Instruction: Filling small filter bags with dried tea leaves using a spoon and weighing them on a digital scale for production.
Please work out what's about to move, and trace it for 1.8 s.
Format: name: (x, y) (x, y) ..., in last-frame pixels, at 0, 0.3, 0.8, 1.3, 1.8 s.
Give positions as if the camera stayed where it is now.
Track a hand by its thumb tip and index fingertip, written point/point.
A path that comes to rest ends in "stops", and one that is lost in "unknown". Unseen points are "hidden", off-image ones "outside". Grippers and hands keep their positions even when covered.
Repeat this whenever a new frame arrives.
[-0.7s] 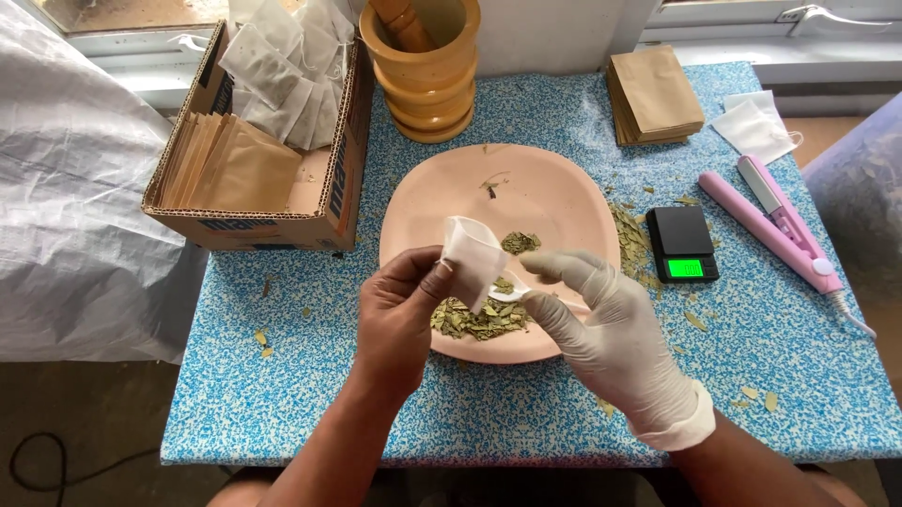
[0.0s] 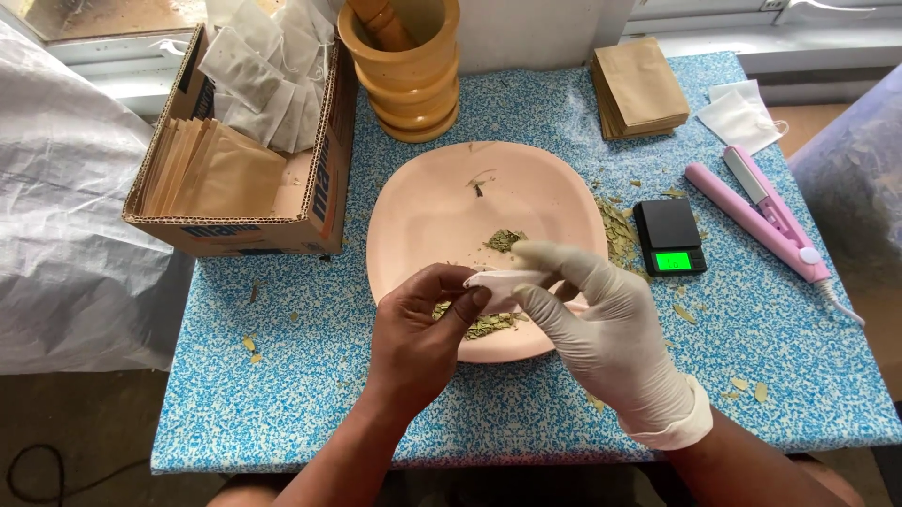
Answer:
left hand: (487, 295)/(487, 286) (495, 301)/(485, 281) (472, 285)/(482, 266) (476, 293)/(473, 272) (469, 292)/(463, 269)
right hand: (518, 293)/(517, 252) (517, 294)/(513, 263) (528, 291)/(521, 261) (667, 216)/(660, 181) (725, 211)/(710, 177)

